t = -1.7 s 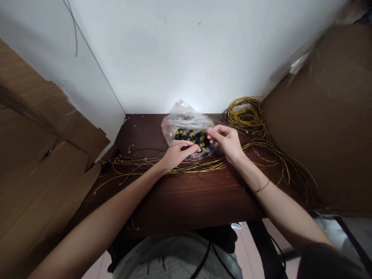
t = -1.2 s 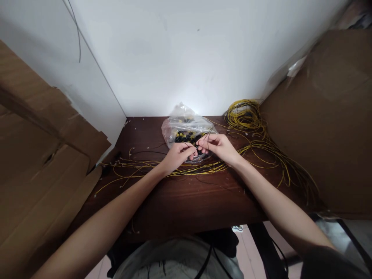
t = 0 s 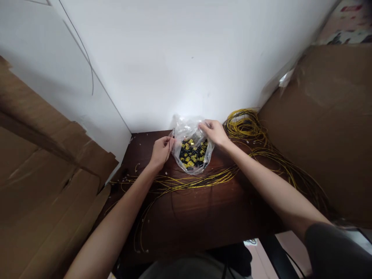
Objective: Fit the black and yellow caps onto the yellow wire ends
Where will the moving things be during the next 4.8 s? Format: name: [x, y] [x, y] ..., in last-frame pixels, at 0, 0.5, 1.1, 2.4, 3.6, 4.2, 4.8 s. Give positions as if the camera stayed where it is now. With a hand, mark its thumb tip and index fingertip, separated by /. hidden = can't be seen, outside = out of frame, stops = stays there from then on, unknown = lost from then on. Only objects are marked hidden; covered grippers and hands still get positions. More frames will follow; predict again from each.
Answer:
clear plastic bag of black and yellow caps: [192, 147] [197, 143] [192, 143] [192, 142] [194, 139] stops
thin black wire: [170, 143] [165, 136] [164, 134] [166, 153] [220, 190] [220, 188] [216, 191]
left hand: [176, 139]/[176, 145] [173, 129]/[175, 130] [171, 129]/[173, 132] [176, 143]/[175, 145] [200, 162]/[199, 165] stops
right hand: [200, 124]/[203, 132] [209, 125]/[210, 116] [194, 154]/[193, 146] [198, 146]/[194, 140] [199, 157]/[203, 161] [205, 149]/[204, 153] [203, 152]/[212, 162]

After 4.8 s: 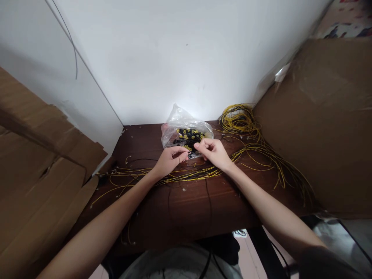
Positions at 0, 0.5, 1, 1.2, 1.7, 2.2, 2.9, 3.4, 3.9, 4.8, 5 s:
thin black wire: [206, 184] [202, 187] [203, 187] [204, 187] [205, 188] [205, 188] [206, 189] [206, 189] [206, 190] [207, 191] [212, 191]
right hand: [195, 145]/[203, 155] [192, 152]/[192, 154] [197, 148]/[196, 149] [194, 154]/[189, 150] [197, 150]/[194, 152] [202, 146]/[199, 146] [196, 151]/[194, 153] [194, 154]/[190, 151] [199, 147]/[198, 149] [196, 151]/[195, 152] [199, 147]/[198, 147]

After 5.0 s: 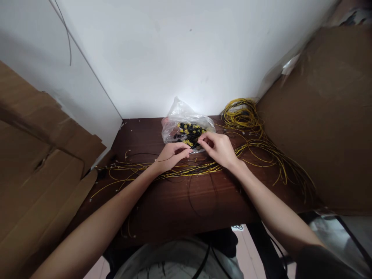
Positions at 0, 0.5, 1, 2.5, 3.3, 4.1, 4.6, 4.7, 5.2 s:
right hand: [200, 142]/[199, 142] [197, 147]/[195, 149] [197, 148]/[194, 146] [195, 153]/[195, 155] [194, 152]/[194, 154] [200, 155]/[203, 158] [198, 157]/[200, 160] [198, 157]/[199, 160] [193, 154]/[199, 157]

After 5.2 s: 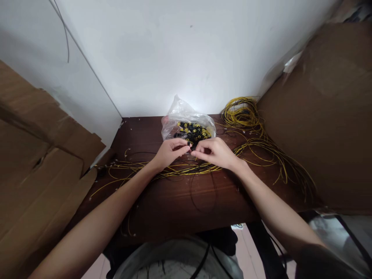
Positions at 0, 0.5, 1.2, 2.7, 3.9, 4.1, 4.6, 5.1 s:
right hand: [193, 153]/[199, 156] [200, 148]/[195, 144] [197, 149]/[198, 151] [191, 150]/[193, 151] [193, 146]/[193, 145] [192, 147]/[193, 147] [192, 150]/[197, 145] [191, 150]/[198, 146]

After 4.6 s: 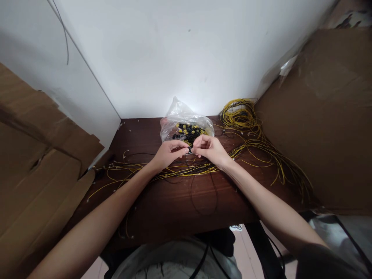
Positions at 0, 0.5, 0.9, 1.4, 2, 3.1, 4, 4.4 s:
right hand: [190, 152]/[196, 146] [190, 152]/[196, 147] [189, 150]/[194, 149] [192, 148]/[190, 146] [193, 148]/[190, 149] [192, 148]/[191, 150] [198, 140]/[196, 142] [193, 147]/[187, 145]

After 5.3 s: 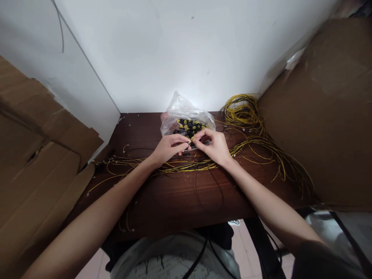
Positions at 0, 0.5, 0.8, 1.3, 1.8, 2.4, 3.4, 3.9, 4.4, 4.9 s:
right hand: [195, 140]/[194, 140] [195, 143]/[193, 141] [195, 144]/[192, 142] [194, 145]/[191, 144] [192, 145]/[190, 142] [191, 146]/[189, 143] [190, 146]/[190, 147] [192, 146]/[192, 150] [192, 147]/[193, 152] [191, 143]/[192, 142]

